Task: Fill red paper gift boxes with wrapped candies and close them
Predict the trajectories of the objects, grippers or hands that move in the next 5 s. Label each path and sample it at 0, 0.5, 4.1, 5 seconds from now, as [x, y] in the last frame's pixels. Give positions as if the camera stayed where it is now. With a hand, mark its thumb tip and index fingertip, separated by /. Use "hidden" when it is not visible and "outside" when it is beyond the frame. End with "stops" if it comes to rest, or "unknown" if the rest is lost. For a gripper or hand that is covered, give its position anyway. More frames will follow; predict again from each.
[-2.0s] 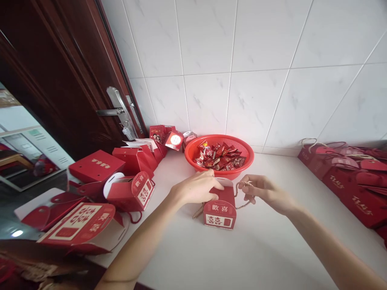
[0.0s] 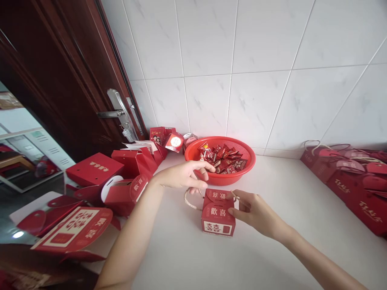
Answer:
red gift box with tan rope handles: [219, 213] [234, 212] hidden hidden
red gift box with red cord handles: [125, 194] [125, 194] [127, 199] [228, 218]
left hand: [207, 185]/[215, 172] [235, 191]/[247, 183] [145, 170]/[136, 171] [218, 201]/[211, 203]
right hand: [230, 209]/[227, 205] [240, 190]/[240, 196] [224, 247]/[219, 254] [229, 180]/[234, 182]

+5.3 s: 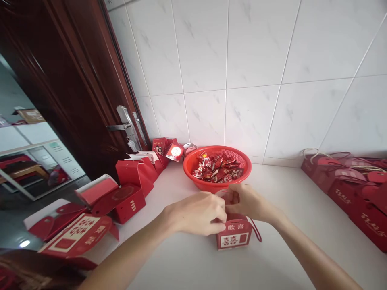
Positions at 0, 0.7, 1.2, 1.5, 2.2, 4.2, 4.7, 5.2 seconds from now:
red gift box with red cord handles: [233, 230] [232, 224] [224, 221] [219, 221] [215, 222] [207, 213] stops
left hand: [222, 225]/[214, 233] [231, 203]/[228, 211] [210, 225]/[214, 208] [210, 228]/[204, 212] [205, 222]/[201, 209] unknown
right hand: [225, 208]/[233, 203] [249, 198]/[242, 201] [236, 200]/[234, 200] [227, 195]/[226, 196] [228, 198]/[226, 197] [233, 153]/[235, 151] stops

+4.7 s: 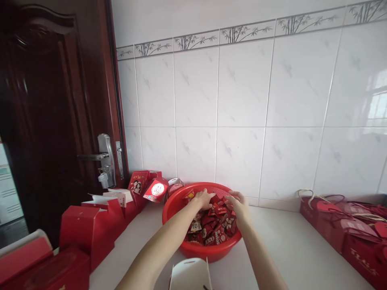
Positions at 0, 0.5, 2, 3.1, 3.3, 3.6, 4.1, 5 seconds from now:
red and yellow wrapped candies: [229, 201] [230, 200] [227, 191] [234, 193] [231, 193] [236, 192] [237, 192] [226, 194]
red candy packet with gold print: hidden hidden hidden hidden hidden hidden [214, 207] [212, 192]
right hand: [227, 195]/[229, 193] [228, 195]/[230, 193] [221, 195]/[225, 190] [228, 190]/[230, 191] [226, 190]/[226, 190] [227, 190]/[231, 190] [230, 189]/[234, 190] [220, 196]/[221, 192]

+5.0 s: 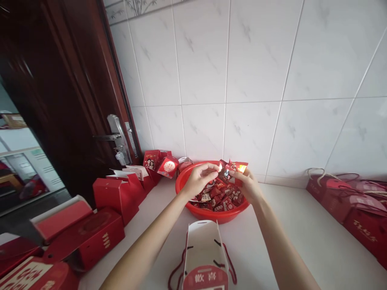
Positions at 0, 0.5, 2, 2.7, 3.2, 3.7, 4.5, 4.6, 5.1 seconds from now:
red gift box with red cord handles: [204, 259] [204, 259] [207, 271] [205, 268] [207, 266] [207, 266] [204, 271] [205, 271] [218, 260]
red and yellow wrapped candies: [235, 170] [219, 206] [205, 222] [203, 246] [200, 259] [200, 259] hidden hidden hidden
red candy packet with gold print: [220, 168] [194, 182] [201, 263] hidden hidden hidden hidden hidden hidden
left hand: [219, 173]/[219, 170] [187, 186]/[188, 178] [195, 268]/[202, 243] [186, 288]/[192, 245] [188, 289]/[199, 237] [198, 253]/[204, 238] [207, 269]/[214, 249] [210, 272]/[215, 236] [218, 259]/[217, 224]
right hand: [229, 172]/[229, 168] [207, 230]/[205, 207] [201, 229]/[197, 224] [209, 232]/[210, 231] [213, 230]/[204, 235] [218, 266]/[202, 252] [214, 273]/[209, 271] [214, 274]/[213, 271] [228, 257]/[233, 253]

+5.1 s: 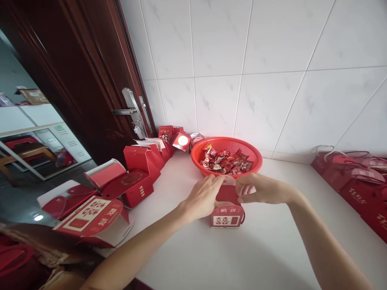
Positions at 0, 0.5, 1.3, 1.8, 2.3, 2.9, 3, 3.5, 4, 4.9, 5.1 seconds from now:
left hand: [229, 204]/[228, 183] [238, 202]/[227, 171] [239, 203]/[229, 174] [235, 197]/[230, 178] [232, 202]/[227, 180] [230, 197]/[229, 194] [229, 198]/[229, 194] [229, 199]/[230, 196] [216, 187]/[215, 183] [203, 185]/[211, 176] [210, 185]/[215, 175]
right hand: [239, 200]/[242, 198] [239, 202]/[247, 200] [240, 205]/[247, 201] [242, 194]/[246, 198] [241, 202]/[243, 202] [246, 192]/[250, 197] [247, 193]/[250, 196] [236, 198]/[244, 199] stops

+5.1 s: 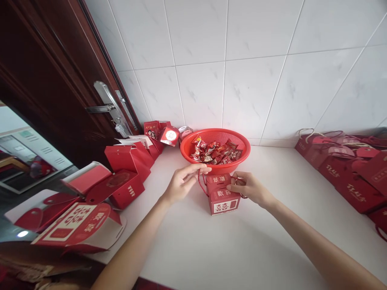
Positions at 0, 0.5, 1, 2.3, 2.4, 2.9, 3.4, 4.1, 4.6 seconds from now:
red gift box with red cord handles: [223, 194] [226, 196] [226, 196] [237, 190] [239, 190] [239, 201] [240, 201] [240, 202] [238, 197]
left hand: [201, 177]/[205, 167] [221, 194]/[217, 177] [221, 192]/[223, 174] [235, 206]/[231, 176] [235, 205]/[228, 173] [238, 199]/[232, 187] [238, 198]/[233, 186] [241, 199]/[238, 188] [226, 190]/[225, 177]
right hand: [224, 187]/[236, 186] [225, 180]/[236, 185] [221, 177]/[230, 180] [245, 166]/[248, 170] [247, 164]/[251, 169] [238, 176]/[242, 178] [234, 176]/[238, 172] [231, 182]/[231, 180] [236, 173]/[241, 171]

